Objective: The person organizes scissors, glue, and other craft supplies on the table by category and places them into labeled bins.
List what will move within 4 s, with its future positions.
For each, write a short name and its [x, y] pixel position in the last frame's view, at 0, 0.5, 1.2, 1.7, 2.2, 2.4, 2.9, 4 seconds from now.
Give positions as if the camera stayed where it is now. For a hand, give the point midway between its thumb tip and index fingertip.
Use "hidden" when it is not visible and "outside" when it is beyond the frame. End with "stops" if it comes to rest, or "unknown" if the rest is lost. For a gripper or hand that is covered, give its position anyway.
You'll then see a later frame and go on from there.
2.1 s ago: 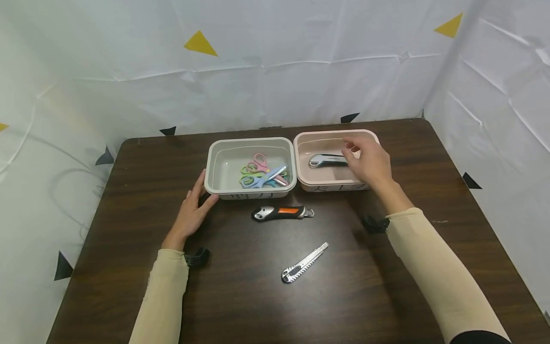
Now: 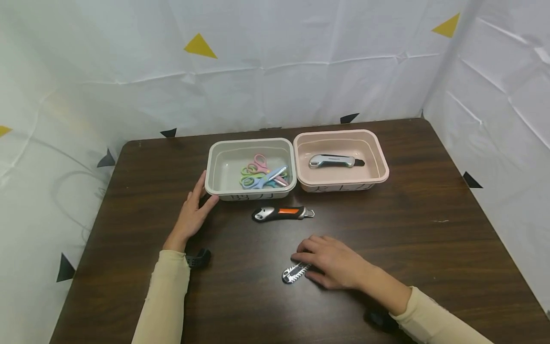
slim ridged metal utility knife: [305, 265] [305, 267] [306, 274] [309, 271] [324, 225] [330, 205] [341, 169] [343, 168]
right hand: [299, 263] [298, 264] [299, 271] [304, 265] [318, 225] [325, 206] [335, 171] [336, 169]

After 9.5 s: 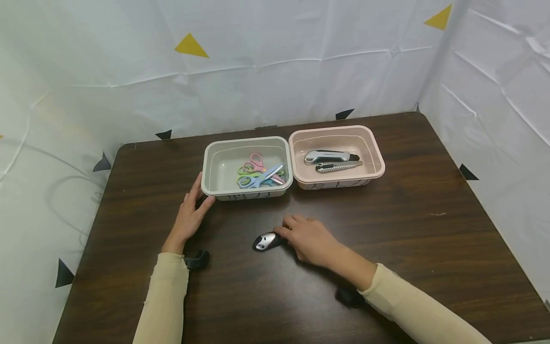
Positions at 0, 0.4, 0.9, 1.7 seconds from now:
black and orange utility knife: [283, 234] [286, 244] [305, 204] [330, 157]
right hand: [283, 232] [288, 240] [304, 202] [329, 157]

